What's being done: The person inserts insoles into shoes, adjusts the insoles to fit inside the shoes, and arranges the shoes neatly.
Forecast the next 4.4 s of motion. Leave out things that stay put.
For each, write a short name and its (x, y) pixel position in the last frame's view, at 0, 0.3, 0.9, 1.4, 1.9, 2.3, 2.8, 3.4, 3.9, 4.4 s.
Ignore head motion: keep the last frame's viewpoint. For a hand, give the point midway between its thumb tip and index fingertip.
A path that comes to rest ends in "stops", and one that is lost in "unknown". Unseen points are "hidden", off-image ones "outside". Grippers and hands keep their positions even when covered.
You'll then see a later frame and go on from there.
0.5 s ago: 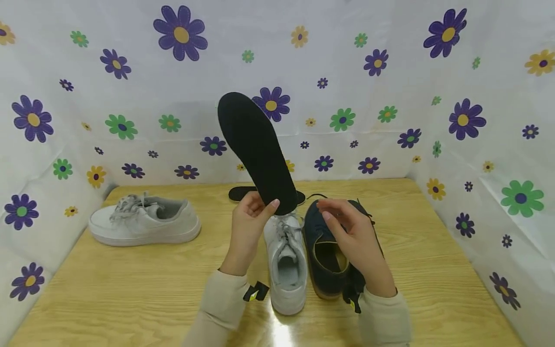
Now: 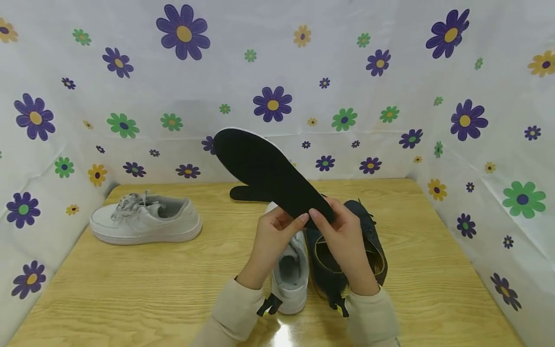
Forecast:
black insole with white underside: (271, 175) (260, 201) (275, 204) (295, 211) (303, 214) (296, 225) (333, 218) (349, 278) (342, 293) (298, 267)
left hand: (294, 210) (290, 210) (208, 180) (255, 205) (264, 212) (283, 222) (274, 213) (282, 242) stops
right hand: (301, 204) (303, 208) (311, 217) (321, 211) (318, 211) (292, 221) (315, 214) (329, 249) (315, 271) (287, 255)

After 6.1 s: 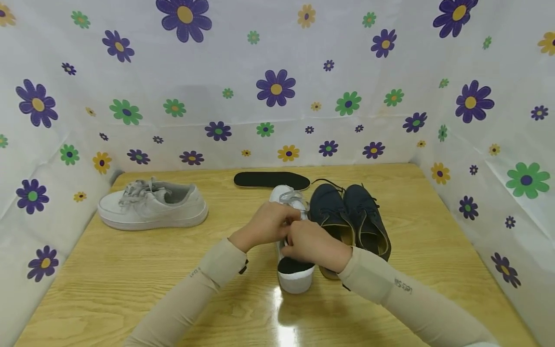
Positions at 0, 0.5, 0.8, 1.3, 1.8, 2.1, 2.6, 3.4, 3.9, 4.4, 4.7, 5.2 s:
black insole with white underside: (294, 263) (288, 265) (288, 254) (291, 246) (287, 245) (287, 244) (284, 245) (288, 252) (284, 250) (286, 246) stops
right hand: (283, 245) (278, 250) (274, 269) (283, 261) (287, 254) (286, 255) (284, 250) (284, 243) (275, 249) (282, 245) stops

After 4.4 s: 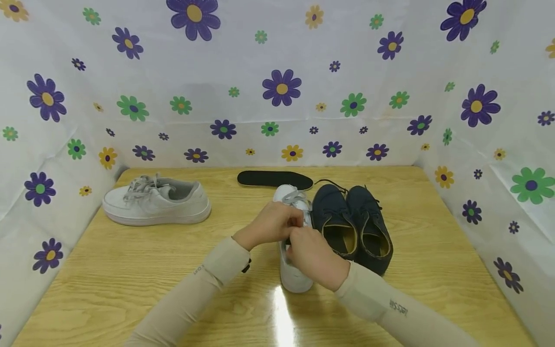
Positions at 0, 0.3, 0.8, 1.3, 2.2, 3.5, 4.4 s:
black insole with white underside: (289, 245) (289, 243) (291, 245) (289, 243) (294, 248) (292, 248) (297, 236)
right hand: (285, 244) (285, 243) (287, 245) (282, 247) (282, 243) (294, 249) (291, 263)

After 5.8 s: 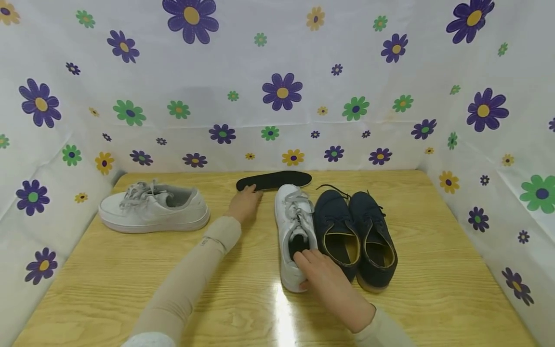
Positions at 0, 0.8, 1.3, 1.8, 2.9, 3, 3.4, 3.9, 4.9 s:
white sneaker, left foot: (154, 208) (148, 209) (159, 209) (192, 213) (242, 232) (243, 232) (248, 235) (256, 234) (259, 233)
left hand: (249, 197) (199, 185) (196, 198) (221, 217) (252, 259) (252, 259) (258, 266) (260, 267) (262, 268)

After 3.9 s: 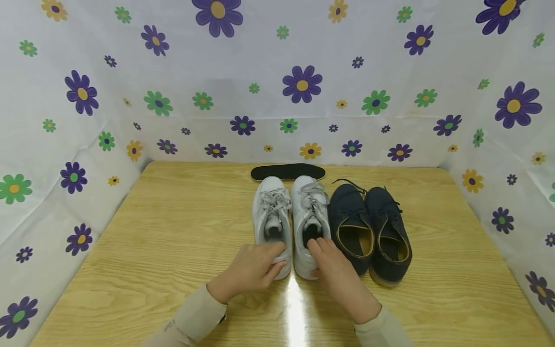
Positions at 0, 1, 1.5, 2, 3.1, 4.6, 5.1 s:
black insole with white underside: (288, 171) (288, 171) (288, 171) (288, 171) (288, 172) (288, 137) (245, 148)
left hand: (275, 254) (276, 254) (276, 254) (277, 254) (252, 169) (264, 178) (277, 193)
right hand: (302, 259) (303, 258) (303, 258) (302, 258) (301, 258) (297, 257) (307, 205)

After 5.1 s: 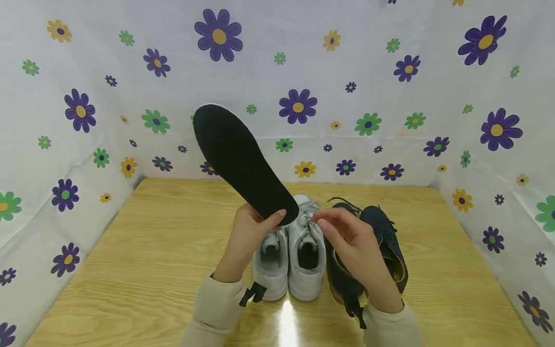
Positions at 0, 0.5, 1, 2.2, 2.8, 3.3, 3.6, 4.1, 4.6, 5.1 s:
black insole with white underside: (243, 165) (265, 188) (310, 211) (293, 223) (337, 294) (326, 301) (309, 289) (286, 276) (282, 272) (283, 278)
left hand: (274, 209) (294, 217) (256, 201) (279, 216) (264, 238) (269, 227) stops
right hand: (304, 222) (304, 211) (343, 211) (291, 222) (310, 256) (297, 270) (284, 262) (272, 252) (267, 249) (261, 251)

